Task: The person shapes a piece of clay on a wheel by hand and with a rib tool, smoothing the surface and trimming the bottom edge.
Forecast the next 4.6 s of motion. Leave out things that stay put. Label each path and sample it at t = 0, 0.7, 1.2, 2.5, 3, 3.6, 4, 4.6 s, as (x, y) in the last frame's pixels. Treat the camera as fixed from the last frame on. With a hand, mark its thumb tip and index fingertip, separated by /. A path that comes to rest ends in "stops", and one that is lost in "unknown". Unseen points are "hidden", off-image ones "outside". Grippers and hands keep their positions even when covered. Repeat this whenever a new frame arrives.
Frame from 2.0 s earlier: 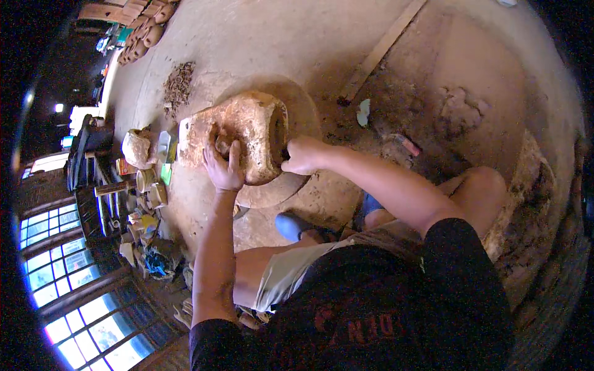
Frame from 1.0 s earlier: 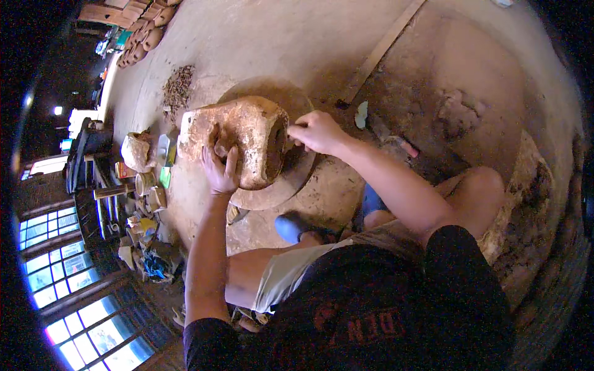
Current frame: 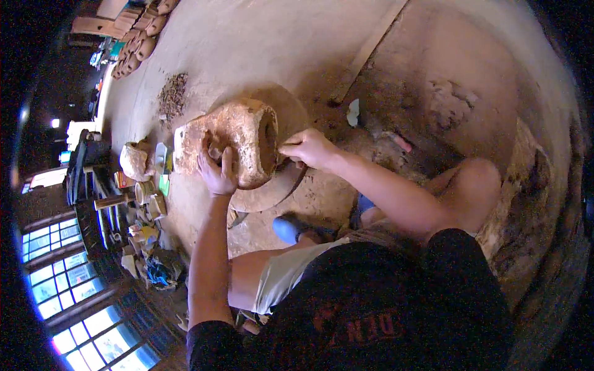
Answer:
clay-stained plaster mold: (229, 142) (223, 144) (227, 142) (222, 139) (222, 139) (222, 139) (222, 139) (215, 144)
lump of brown clay: (215, 150) (207, 154) (211, 152) (302, 195) (309, 174) (302, 186) (287, 162) hidden
left hand: (229, 150)/(208, 136) (223, 155)/(212, 139) (226, 153)/(218, 139) (282, 168)/(311, 177) (301, 172)/(309, 155) (290, 156)/(312, 179) (296, 161)/(301, 161) (230, 126)/(218, 126)
right hand: (279, 148)/(283, 156) (272, 191)/(265, 170) (273, 170)/(272, 160) (296, 215)/(302, 184) (315, 186)/(315, 160) (312, 185)/(305, 160) (300, 174)/(299, 153) (292, 132)/(291, 121)

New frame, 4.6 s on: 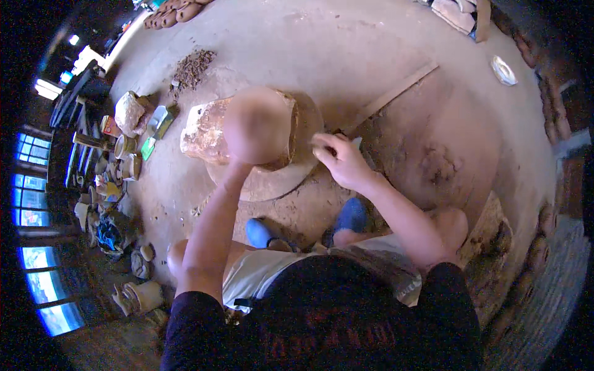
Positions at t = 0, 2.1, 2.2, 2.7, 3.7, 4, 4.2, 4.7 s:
clay-stained plaster mold: (234, 130) (243, 141) (244, 141) (247, 137) (243, 132) (243, 132) (242, 135) (247, 138)
lump of brown clay: hidden (234, 148) (236, 148) (242, 139) (246, 128) (244, 131) (239, 135) (237, 142)
left hand: (265, 121)/(254, 116) (243, 150)/(239, 132) (245, 149)/(241, 131) (252, 141)/(244, 127) (259, 128)/(245, 117) (255, 132)/(241, 120) (252, 136)/(241, 122) (248, 144)/(241, 128)
right hand: (318, 148)/(319, 140) (290, 181)/(286, 171) (292, 180)/(287, 166) (282, 191)/(277, 171) (294, 169)/(301, 170) (285, 161)/(285, 171) (299, 143)/(295, 148) (287, 190)/(281, 177)

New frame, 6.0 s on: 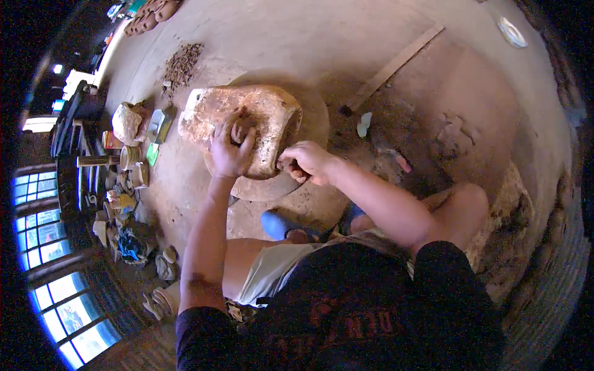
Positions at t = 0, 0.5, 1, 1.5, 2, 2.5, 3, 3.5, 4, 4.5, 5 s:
clay-stained plaster mold: (241, 124) (241, 124) (240, 124) (241, 121) (246, 111) (244, 107) (246, 105) (244, 107) (242, 112) (248, 116) (247, 122)
lump of brown clay: (239, 132) (237, 134) (250, 146) (304, 150) (250, 100) (249, 95) (251, 93) (250, 94) (246, 98) (246, 106) (241, 112)
left hand: (252, 131)/(242, 112) (250, 136)/(240, 115) (266, 141)/(255, 132) (314, 150)/(308, 162) (260, 98)/(246, 87) (259, 94)/(242, 86) (260, 92)/(245, 87) (259, 93)/(241, 87) (258, 95)/(242, 88) (257, 105)/(244, 94) (252, 114)/(241, 101)
right hand: (279, 158)/(282, 167) (293, 131)/(299, 134) (289, 173)/(294, 150) (318, 165)/(319, 146) (305, 111)/(307, 99) (296, 101)/(301, 93) (293, 99)/(302, 97) (296, 108)/(303, 111) (305, 116)/(303, 108) (296, 156)/(300, 155) (307, 162)/(292, 149)

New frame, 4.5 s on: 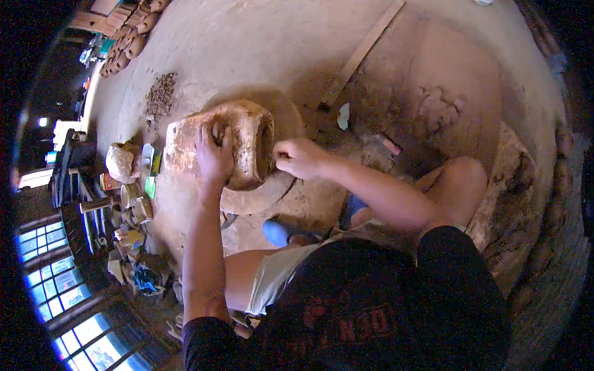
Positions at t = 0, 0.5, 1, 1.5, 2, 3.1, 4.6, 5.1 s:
clay-stained plaster mold: (222, 143) (223, 148) (223, 148) (222, 156) (230, 149) (220, 141) (222, 135) (221, 131)
lump of brown clay: (219, 133) (216, 139) (218, 140) (216, 151) (224, 143) (217, 131) (216, 124) (217, 119)
left hand: (229, 129)/(215, 121) (227, 139)/(214, 128) (227, 137)/(214, 128) (227, 149)/(215, 137) (228, 148)/(217, 134) (228, 127)/(212, 122) (226, 123)/(208, 118) (229, 115)/(206, 114)
right hand: (276, 170)/(280, 168) (288, 173)/(273, 163) (281, 195)/(266, 176) (265, 184)/(268, 187) (273, 166)/(274, 168) (276, 141)/(283, 143) (276, 169)/(273, 159) (283, 138)/(287, 137)

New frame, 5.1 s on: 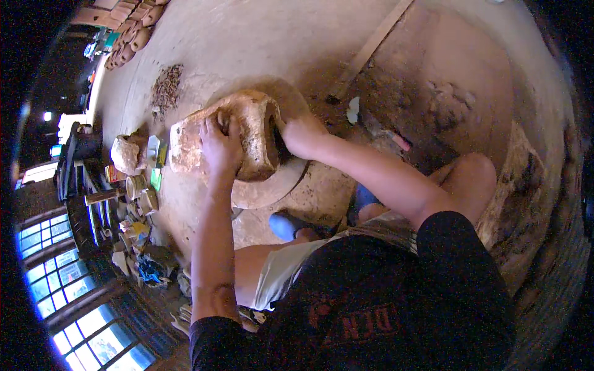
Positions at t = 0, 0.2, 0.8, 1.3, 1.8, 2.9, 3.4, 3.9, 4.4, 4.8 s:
clay-stained plaster mold: (226, 135) (227, 138) (226, 151) (222, 190) (212, 165) (202, 166) (194, 178) stops
round pottery wheel: (257, 143) (257, 143) (257, 143) (256, 165) (239, 169) (240, 162) (231, 170) (240, 166) stops
lump of brown clay: (223, 122) (223, 123) (220, 142) (311, 209) (433, 125) hidden hidden (342, 164) (178, 306) (226, 255)
left hand: (234, 119)/(211, 116) (234, 120)/(210, 118) (231, 138)/(217, 128) (298, 223)/(277, 169) (229, 215)/(215, 188) (255, 196)/(228, 172) (258, 199)/(232, 174) (330, 170)/(319, 153) (154, 281)/(134, 273) (181, 157)/(196, 134)
right hand: (290, 143)/(294, 141) (290, 162)/(295, 161) (293, 112)/(285, 127) (307, 184)/(293, 194) (429, 138)/(446, 129) (433, 131)/(437, 127) (441, 97)/(440, 93) (338, 178)/(345, 163) (351, 155)/(346, 153) (338, 199)/(324, 141)

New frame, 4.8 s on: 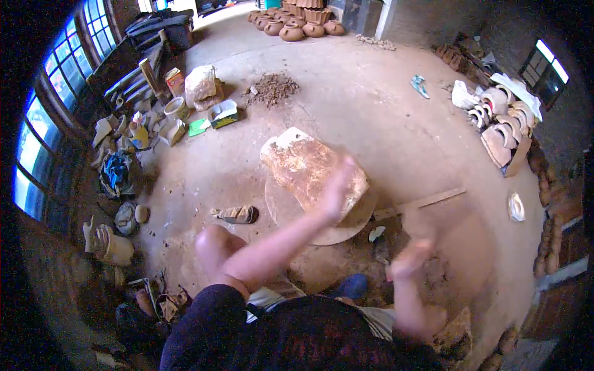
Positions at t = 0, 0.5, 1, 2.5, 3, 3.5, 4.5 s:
lump of brown clay: (357, 230) (389, 234) (381, 223) (302, 174) (308, 165) (312, 166) (313, 164)
light blue rib tool: (377, 234) hidden hidden (372, 225) (359, 193) (344, 182) (329, 179)
left hand: (356, 160)/(350, 156) (393, 209)/(401, 200) (365, 189)/(385, 197) (311, 173)/(309, 164) (315, 166)/(314, 159) (318, 167)/(316, 162) (319, 162)/(318, 157)
right hand: (416, 251)/(419, 225) (399, 249)/(415, 205) (406, 252)/(412, 224) (363, 232)/(366, 232) (369, 193)/(372, 190) (352, 192)/(360, 192) (337, 188)/(349, 184)

